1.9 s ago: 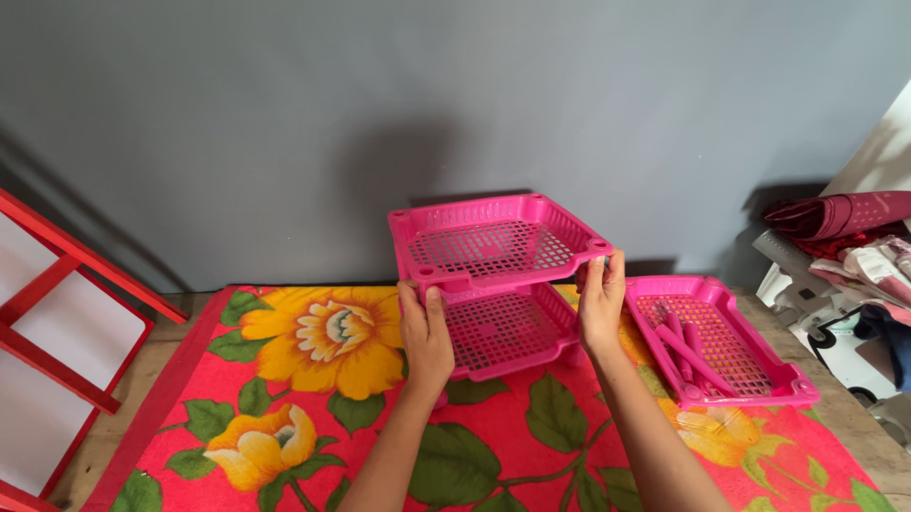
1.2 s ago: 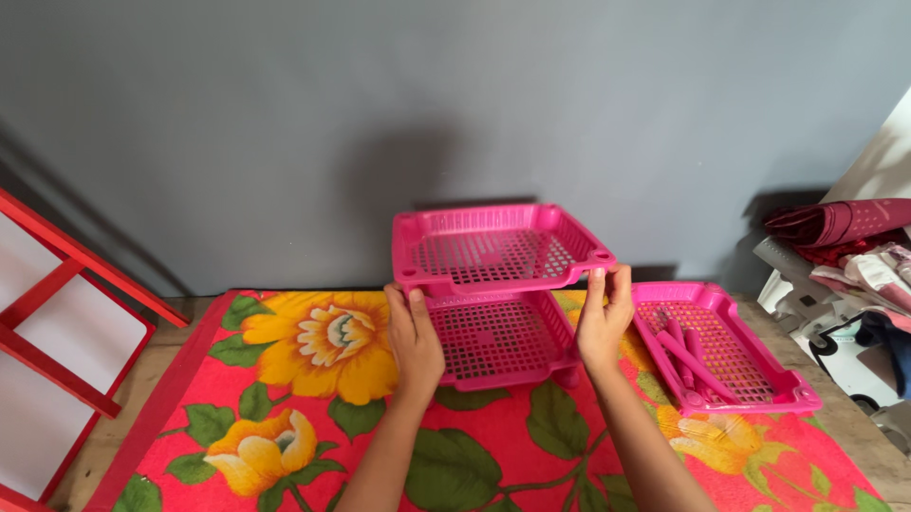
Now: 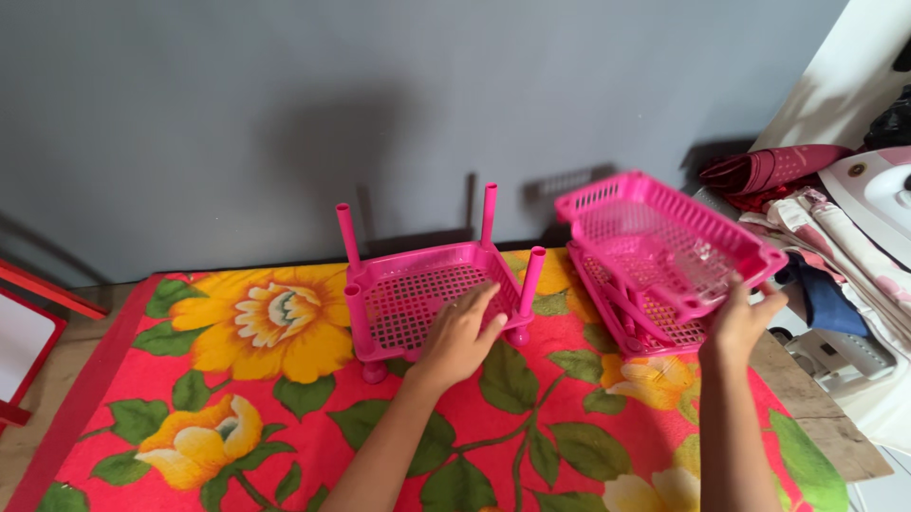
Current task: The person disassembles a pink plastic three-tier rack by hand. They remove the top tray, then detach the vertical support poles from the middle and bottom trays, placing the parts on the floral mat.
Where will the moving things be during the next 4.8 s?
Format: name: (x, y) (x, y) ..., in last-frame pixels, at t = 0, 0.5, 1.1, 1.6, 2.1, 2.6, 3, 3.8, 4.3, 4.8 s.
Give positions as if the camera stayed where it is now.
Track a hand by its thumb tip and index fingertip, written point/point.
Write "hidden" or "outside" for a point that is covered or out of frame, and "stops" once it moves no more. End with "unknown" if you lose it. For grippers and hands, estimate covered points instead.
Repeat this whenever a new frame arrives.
pink perforated tray: (666, 246) (657, 273) (652, 283) stops
pink support pole: (531, 280) (531, 280) (531, 280) (526, 276) (524, 274) (524, 275) (529, 268) (645, 269) hidden hidden
left hand: (502, 316)/(492, 283) (497, 340)/(492, 316) (500, 341)/(489, 320) (499, 343)/(489, 323) (499, 342)/(489, 322) (499, 342)/(489, 320) (500, 345)/(491, 323) (494, 352)/(495, 316) (352, 320)/(315, 293) (395, 346)/(362, 294)
right hand: (737, 274)/(757, 278) (689, 309)/(732, 309) (541, 290)/(541, 270) (511, 258)/(517, 276) (506, 272)/(507, 287) (504, 276)/(521, 278) (513, 259)/(518, 281) (638, 278)/(651, 268) (593, 275)/(612, 252) (333, 293)/(340, 311)

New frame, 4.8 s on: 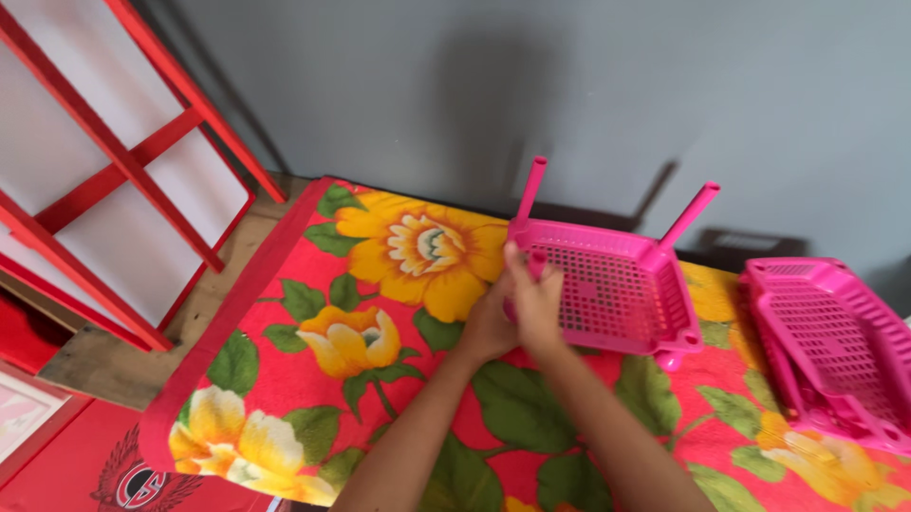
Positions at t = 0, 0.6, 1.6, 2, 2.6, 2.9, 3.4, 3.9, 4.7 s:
pink base tray with feet: (598, 289) (590, 283) (589, 276) (595, 281) (597, 285) (616, 300) stops
pink support pole: (531, 282) (531, 272) (531, 272) (546, 275) (544, 285) (551, 284) (561, 287) (550, 293) (552, 291)
left hand: (545, 325)/(522, 261) (544, 326)/(524, 282) (541, 309)/(525, 258) (547, 326)/(527, 278) (556, 338)/(539, 286) (560, 331)/(544, 269) (558, 342)/(544, 275) (561, 354)/(550, 290) (561, 354)/(545, 294)
right hand: (501, 253)/(501, 273) (511, 245)/(522, 272) (508, 266)/(518, 274) (524, 260)/(528, 265) (509, 280)/(525, 296) (524, 280)/(529, 290) (518, 286)/(540, 290) (507, 291)/(531, 301) (516, 291)/(530, 305)

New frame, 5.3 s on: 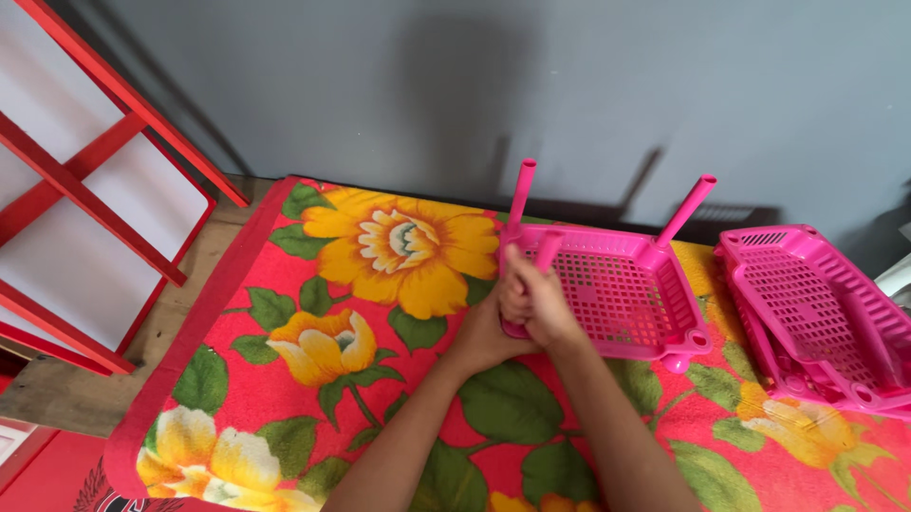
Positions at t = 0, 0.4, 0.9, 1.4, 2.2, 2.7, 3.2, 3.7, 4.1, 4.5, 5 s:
pink support pole: (539, 266) (655, 245) (832, 330) (849, 339) stops
pink support pole: (686, 210) (686, 210) (686, 210) (707, 220) (694, 222) (704, 220) (712, 226) (689, 232) (745, 219) (809, 306) (827, 308)
left hand: (541, 343)/(521, 284) (548, 348)/(519, 302) (540, 354)/(526, 288) (682, 361)/(648, 298) (676, 399)/(643, 313) (677, 396)/(643, 314) (681, 401)/(647, 317) (677, 401)/(644, 318) (670, 400)/(645, 315) (672, 403)/(649, 318) (625, 389)/(607, 310)
right hand: (518, 248)/(525, 280) (674, 237)/(648, 240) (811, 332)/(813, 319) (676, 222)/(677, 219) (661, 203)/(669, 236) (674, 201)/(674, 234) (679, 196)/(683, 237) (661, 214)/(661, 241) (740, 223)/(735, 225) (791, 313)/(820, 297) (541, 218)/(560, 197)

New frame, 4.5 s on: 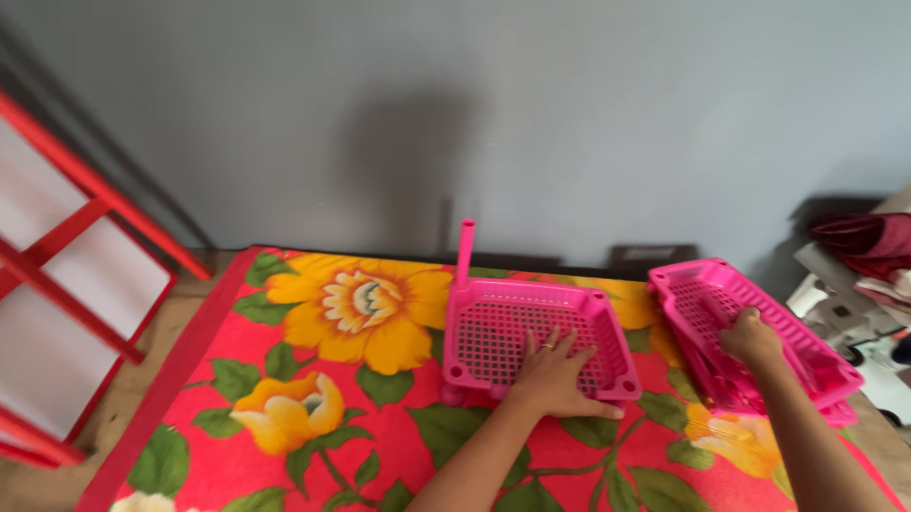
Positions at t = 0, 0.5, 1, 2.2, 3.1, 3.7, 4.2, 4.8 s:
pink base tray with feet: (534, 340) (534, 340) (534, 340) (534, 340) (534, 340) (534, 340) (534, 340) (552, 292)
pink support pole: (464, 253) (464, 253) (455, 248) (462, 246) (470, 241) (462, 239) (549, 239) (749, 330)
left hand: (617, 424)/(591, 346) (576, 417)/(552, 342) (562, 394)/(559, 368) (562, 409)/(562, 364) (566, 395)/(565, 366) (560, 401)/(563, 367) (547, 389)/(551, 363) (555, 370)/(582, 343)
right hand: (719, 331)/(741, 315) (487, 262)/(503, 242) (441, 232)/(455, 256) (450, 232)/(462, 258) (453, 235)/(466, 252) (440, 245)/(459, 249) (541, 222)/(541, 244) (731, 336)/(738, 319)

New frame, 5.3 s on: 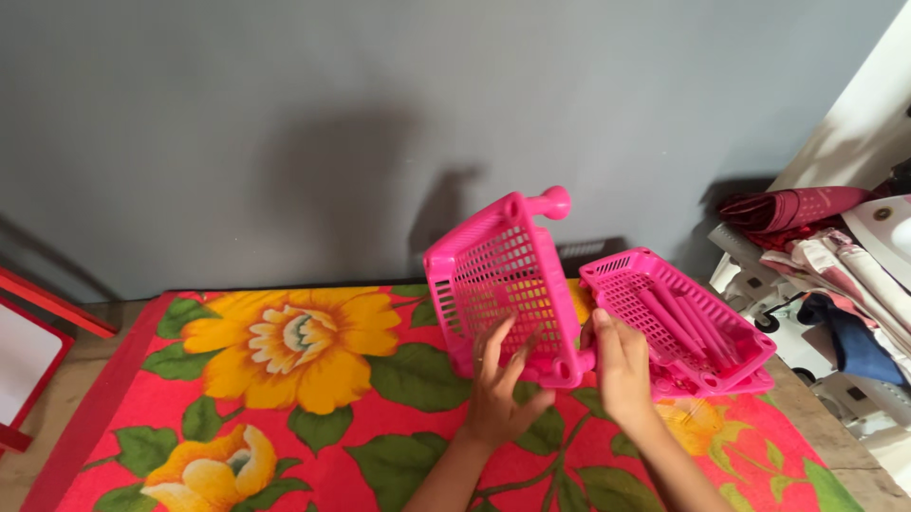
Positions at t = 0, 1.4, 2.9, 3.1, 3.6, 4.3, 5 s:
pink base tray with feet: (501, 296) (476, 274) (514, 254) (513, 281) (480, 256) (487, 274) (498, 281)
pink plastic foot: (595, 360) (525, 358) (538, 366) (533, 366) (534, 359) (529, 361) (665, 319)
left hand: (550, 388)/(535, 336) (495, 341)/(497, 338) (506, 351)/(512, 340) (499, 340)/(514, 336) (498, 344)/(503, 338) (490, 340)/(497, 341) (495, 343)/(505, 345)
right hand: (603, 311)/(584, 342) (523, 337)/(512, 348) (541, 350)/(530, 351) (535, 352)/(536, 354) (534, 342)/(522, 354) (526, 340)/(513, 355) (646, 314)/(663, 303)

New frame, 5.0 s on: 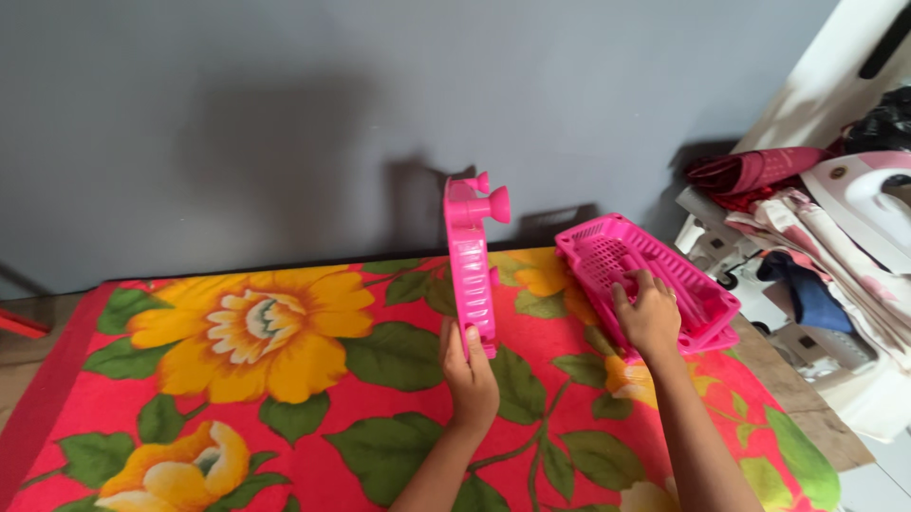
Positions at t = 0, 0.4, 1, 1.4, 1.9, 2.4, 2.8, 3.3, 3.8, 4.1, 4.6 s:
pink base tray with feet: (470, 263) (479, 263) (513, 248) (481, 245) (485, 245) (455, 244) (474, 246) (477, 245) (476, 245) (457, 247) (498, 255)
pink plastic foot: (492, 205) (492, 205) (579, 279) (517, 345) (499, 350) (498, 344) (502, 352) (505, 351) (490, 359) (561, 317) hidden
left hand: (472, 327)/(481, 328) (479, 334)/(488, 335) (520, 370)/(506, 342) (486, 345)/(485, 325) (463, 331)/(478, 331) (460, 330)/(472, 326) (461, 334)/(470, 333) (461, 332)/(470, 331) (448, 327)/(460, 328) (443, 327)/(454, 323) (478, 346)/(479, 345)
right hand: (614, 286)/(629, 274) (651, 258)/(634, 262) (593, 253)/(571, 271) (524, 330)/(520, 334) (505, 335)/(501, 334) (505, 327)/(505, 334) (506, 334)/(503, 346) (505, 344)/(505, 352) (495, 369)/(493, 339) (563, 315)/(564, 304) (628, 292)/(654, 281)

